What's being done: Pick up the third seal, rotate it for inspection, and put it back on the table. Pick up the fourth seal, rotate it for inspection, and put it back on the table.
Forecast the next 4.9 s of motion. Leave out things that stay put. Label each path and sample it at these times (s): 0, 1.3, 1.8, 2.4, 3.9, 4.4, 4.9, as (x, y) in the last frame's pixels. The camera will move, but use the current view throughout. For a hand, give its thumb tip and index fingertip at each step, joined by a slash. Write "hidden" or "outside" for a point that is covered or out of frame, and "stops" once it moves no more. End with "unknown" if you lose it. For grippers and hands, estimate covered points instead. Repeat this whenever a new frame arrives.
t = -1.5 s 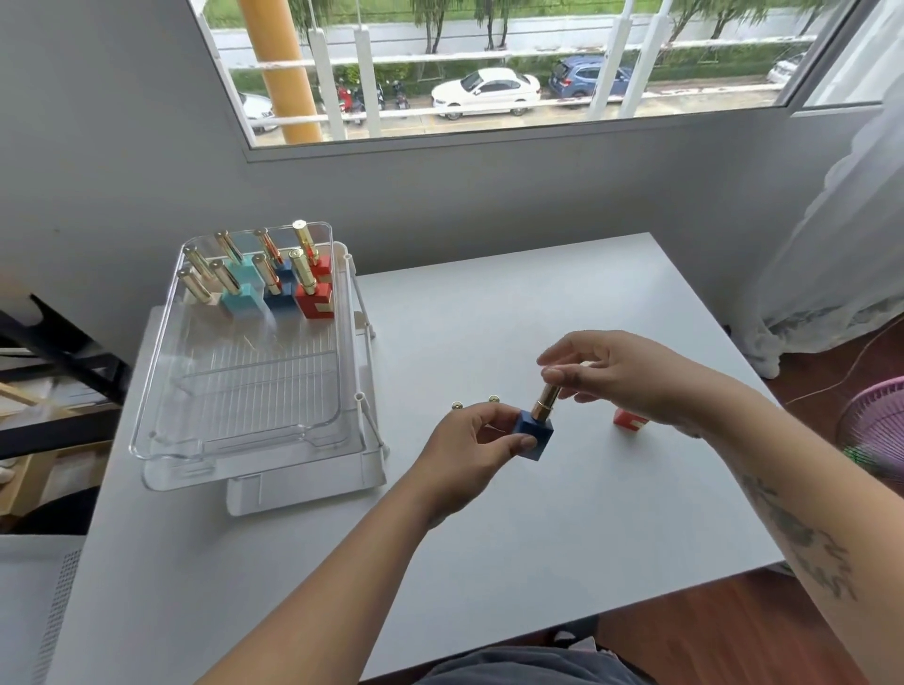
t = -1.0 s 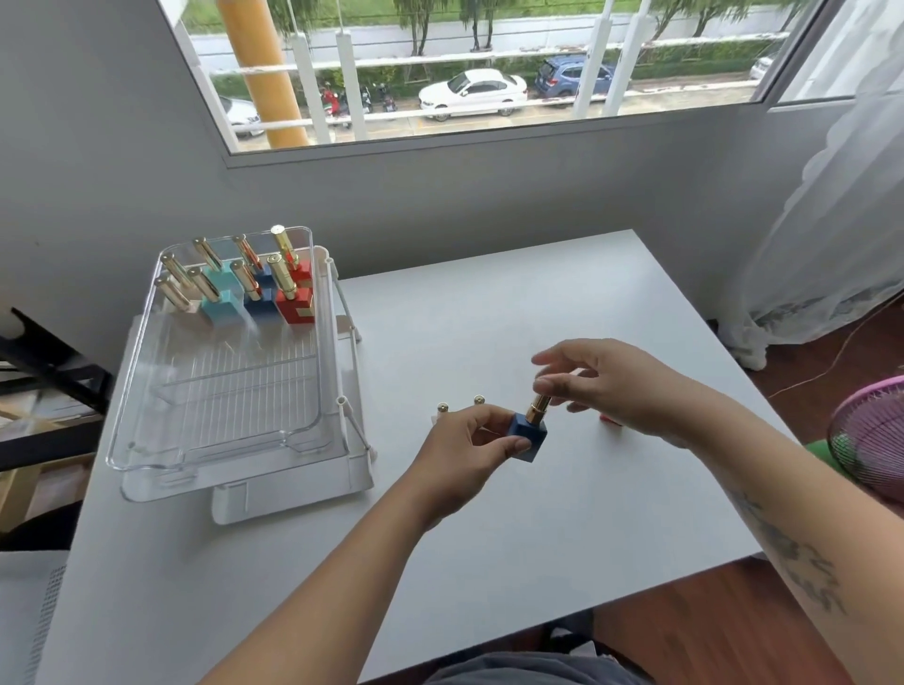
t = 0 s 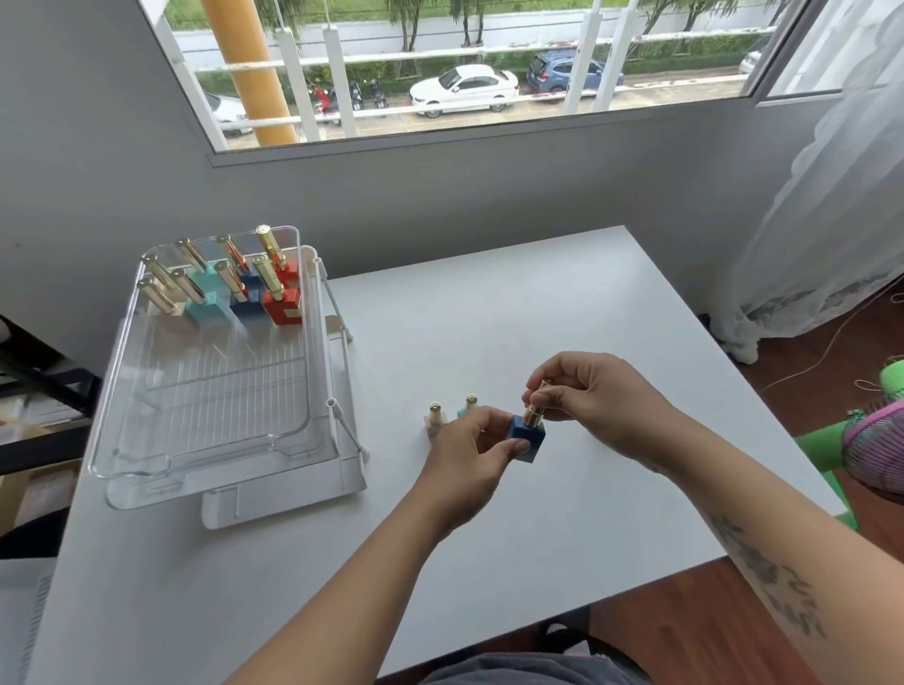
dark blue seal with gold handle: (528, 432) (509, 400) stops
red seal with gold handle: (608, 411) (608, 411) (608, 411) (605, 409) (553, 438) (517, 444) (531, 448)
left hand: (522, 439)/(525, 428) (472, 520)/(445, 471) (570, 489)/(545, 439) (609, 417)/(589, 390) (553, 443)/(558, 432) (512, 454)/(518, 442) (525, 460)/(530, 446)
right hand: (536, 396)/(530, 394) (513, 398)/(508, 368) (639, 381)/(636, 366) (630, 389)/(617, 380) (561, 377)/(560, 365) (510, 391)/(523, 387) (519, 401)/(543, 393)

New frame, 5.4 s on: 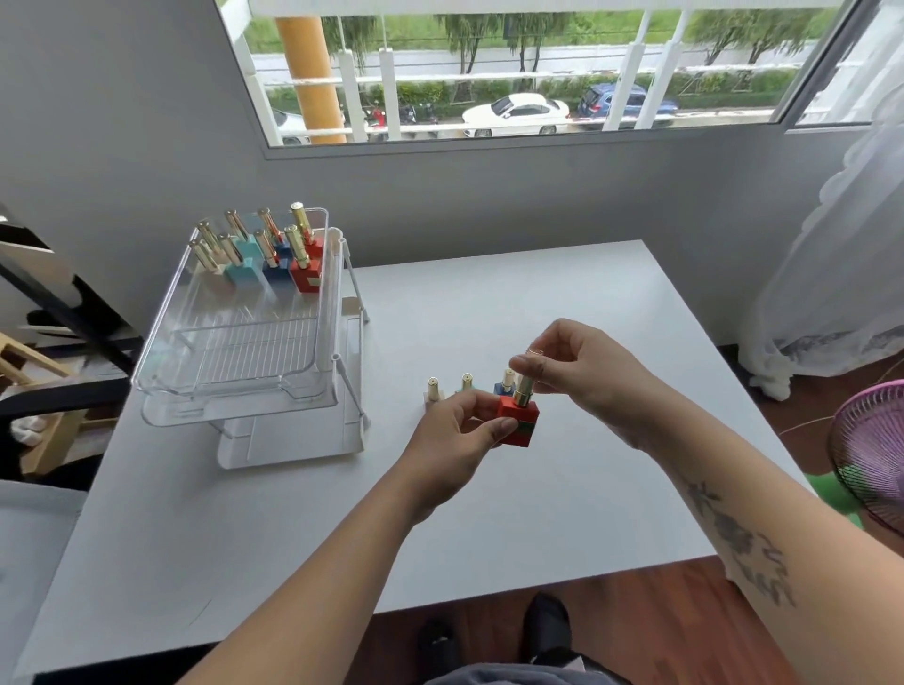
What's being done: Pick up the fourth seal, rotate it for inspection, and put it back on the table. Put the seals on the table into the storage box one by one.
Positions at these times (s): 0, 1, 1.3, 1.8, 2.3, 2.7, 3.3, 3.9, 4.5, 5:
red seal with gold handle: (518, 415) (538, 393) (535, 387) (534, 384) (533, 393) (529, 387) (558, 380) stops
left hand: (509, 420)/(514, 411) (527, 399)/(530, 391) (528, 394)/(528, 386) (534, 399)/(526, 384) (533, 408)/(524, 395) (530, 402)/(522, 390) (447, 493)/(418, 460) (438, 458)/(415, 435) (434, 384)/(422, 365) (436, 385)/(435, 383)
right hand: (509, 358)/(528, 361) (540, 345)/(528, 344) (537, 340)/(529, 344) (540, 340)/(532, 342) (533, 352)/(523, 347) (536, 355)/(527, 352) (565, 373)/(551, 369) (552, 362)/(543, 343) (471, 373)/(457, 366) (484, 385)/(470, 387)

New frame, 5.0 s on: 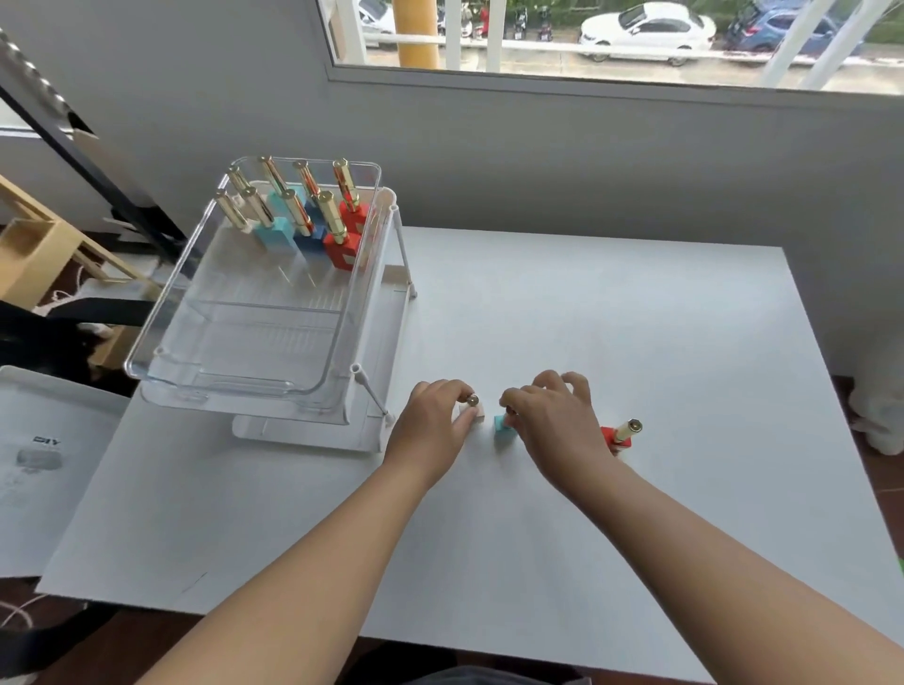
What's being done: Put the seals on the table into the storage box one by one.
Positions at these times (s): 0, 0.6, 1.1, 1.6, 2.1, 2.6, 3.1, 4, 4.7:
red seal with gold handle: (617, 438) (617, 438) (617, 438) (617, 438) (617, 438) (617, 438) (617, 438) (622, 440) (627, 419)
beige seal with gold handle: (475, 411) (453, 313) (197, 219) (217, 250) (215, 257) stops
teal seal with gold handle: (503, 424) (502, 301) (269, 232) (250, 248) (245, 267) (252, 267) stops
left hand: (473, 404)/(473, 400) (442, 283)/(436, 273) (183, 201)/(179, 191) (207, 232)/(208, 225) (203, 247)/(205, 240) (190, 185)/(184, 175) (463, 233)/(454, 232) (583, 424)/(576, 395) (573, 393)/(573, 396)
right hand: (530, 416)/(512, 414) (514, 272)/(505, 262) (256, 177)/(268, 174) (239, 217)/(242, 214) (222, 240)/(224, 227) (233, 185)/(240, 172) (558, 230)/(558, 248) (627, 429)/(620, 409) (647, 395)/(640, 395)

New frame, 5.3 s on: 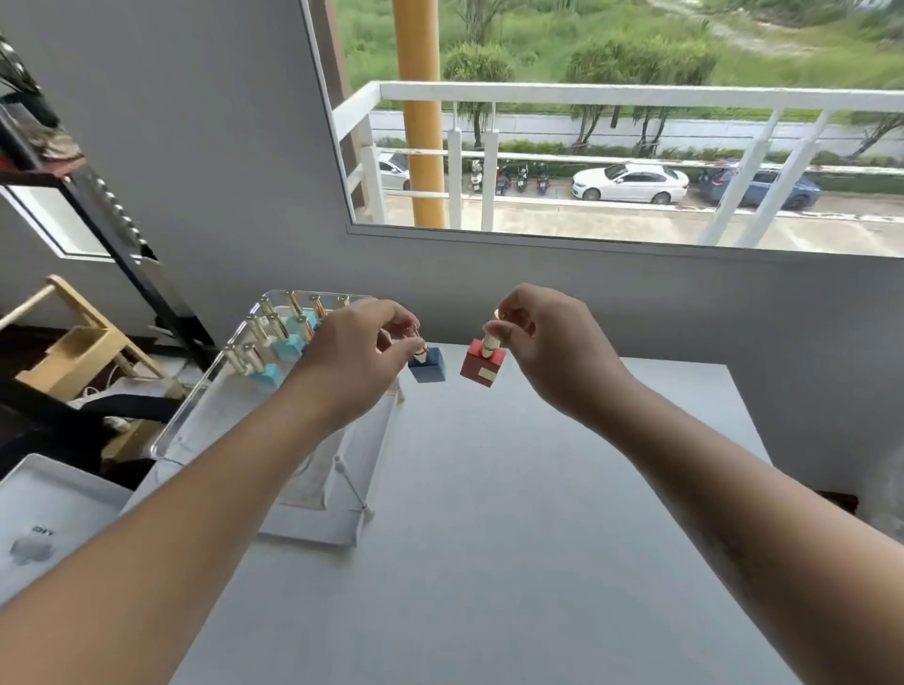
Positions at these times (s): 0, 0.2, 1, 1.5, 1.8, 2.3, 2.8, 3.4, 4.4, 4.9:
dark blue seal with gold handle: (427, 362) (355, 339) (296, 372) (297, 374) (303, 374) (302, 376) (301, 375) (309, 362) (321, 338) (323, 332)
red seal with gold handle: (483, 359) (375, 332) (261, 348) (273, 369) (280, 371) (272, 374) (277, 376) (302, 363) (320, 334) (323, 328)
left hand: (417, 337)/(416, 333) (338, 313)/(338, 307) (280, 349)/(280, 346) (281, 354)/(282, 349) (291, 352)/(292, 346) (287, 358)/(288, 338) (288, 357)/(289, 338) (293, 342)/(301, 325) (310, 317)/(313, 305) (312, 310)/(317, 295)
right hand: (492, 316)/(501, 318) (396, 287)/(410, 284) (294, 314)/(312, 310) (306, 343)/(316, 342) (308, 347)/(319, 342) (294, 362)/(310, 338) (302, 358)/(309, 340) (333, 351)/(326, 336) (350, 318)/(341, 308) (346, 311)/(343, 302)

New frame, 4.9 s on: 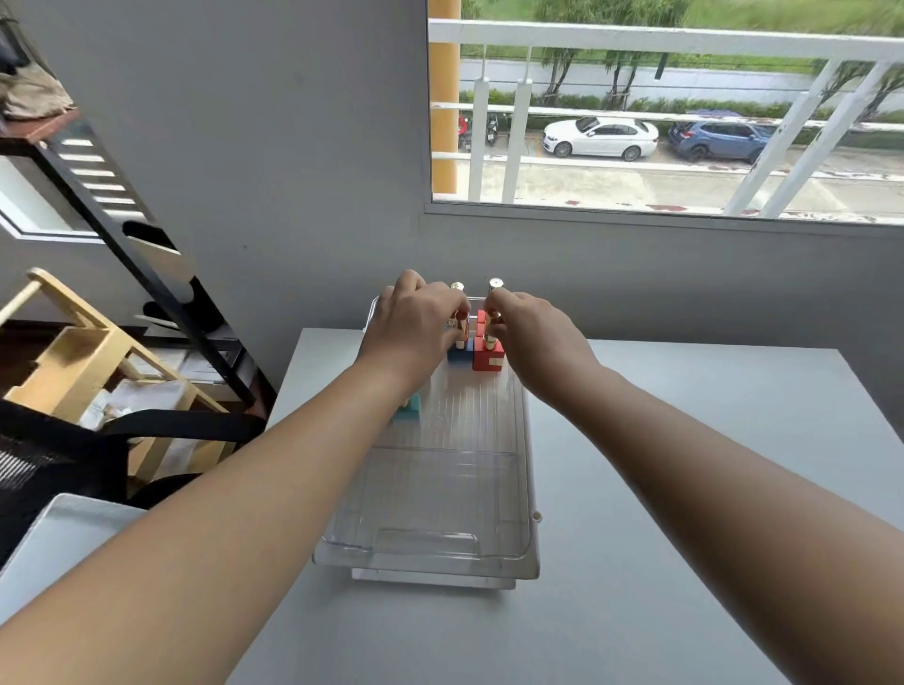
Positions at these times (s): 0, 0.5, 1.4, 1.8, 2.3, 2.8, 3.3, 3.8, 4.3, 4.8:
beige seal with gold handle: hidden hidden hidden hidden hidden hidden hidden (375, 402) (373, 397) (387, 380)
teal seal with gold handle: (408, 408) (408, 408) (408, 408) (408, 408) (408, 408) (408, 408) (408, 408) (408, 408) (399, 408) (404, 383)
left hand: (458, 326)/(461, 305) (463, 355)/(437, 337) (452, 348)/(444, 309) (456, 347)/(445, 316) (448, 346)/(439, 298) (443, 348)/(440, 299) (472, 353)/(449, 314) (457, 330)/(429, 280) (388, 419)/(372, 373) (380, 381)/(379, 360)
right hand: (501, 326)/(496, 314) (498, 343)/(508, 325) (500, 361)/(506, 334) (509, 357)/(511, 321) (516, 356)/(513, 343) (521, 357)/(515, 354) (515, 358)/(507, 342) (503, 359)/(510, 365) (416, 408)/(416, 379) (413, 390)/(414, 373)

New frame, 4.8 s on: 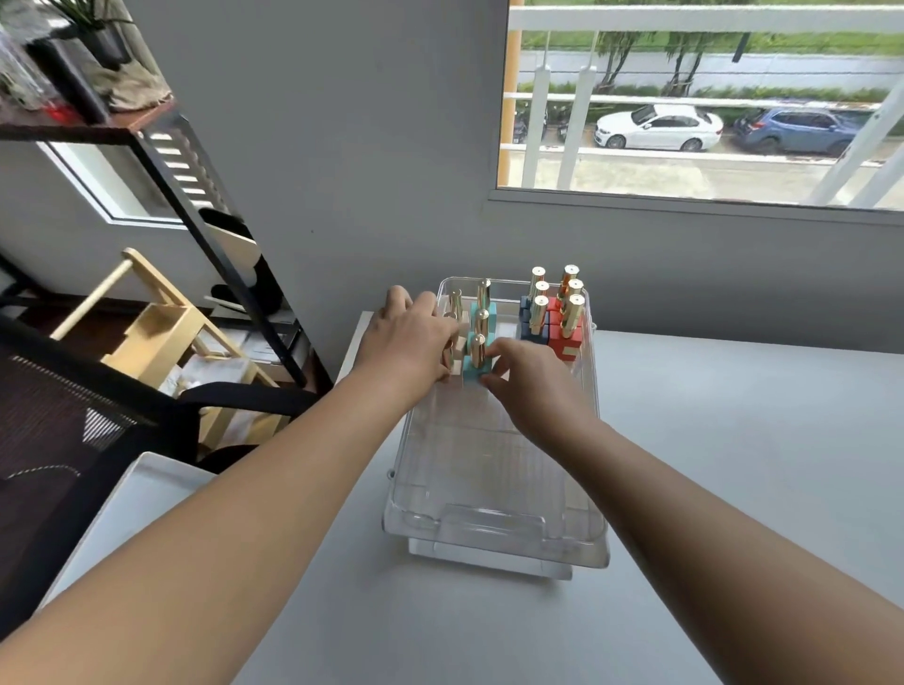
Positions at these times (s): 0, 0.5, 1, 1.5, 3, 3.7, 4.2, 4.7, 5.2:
beige seal with gold handle: (453, 362) (459, 337) (462, 323) (460, 322) (453, 328) stops
teal seal with gold handle: (476, 363) (479, 343) (480, 327) stops
left hand: (447, 362)/(448, 340) (452, 345)/(447, 315) (455, 331)/(453, 279) (453, 326)/(455, 274) (439, 341)/(449, 333) (441, 350)/(447, 331) (446, 346)/(442, 325) stops
right hand: (481, 372)/(481, 356) (484, 356)/(492, 332) (486, 338)/(484, 323) (486, 335)/(484, 323) (481, 358)/(491, 306) (484, 360)/(482, 310) (486, 359)/(513, 309) (485, 343)/(515, 301) (482, 353)/(495, 303)

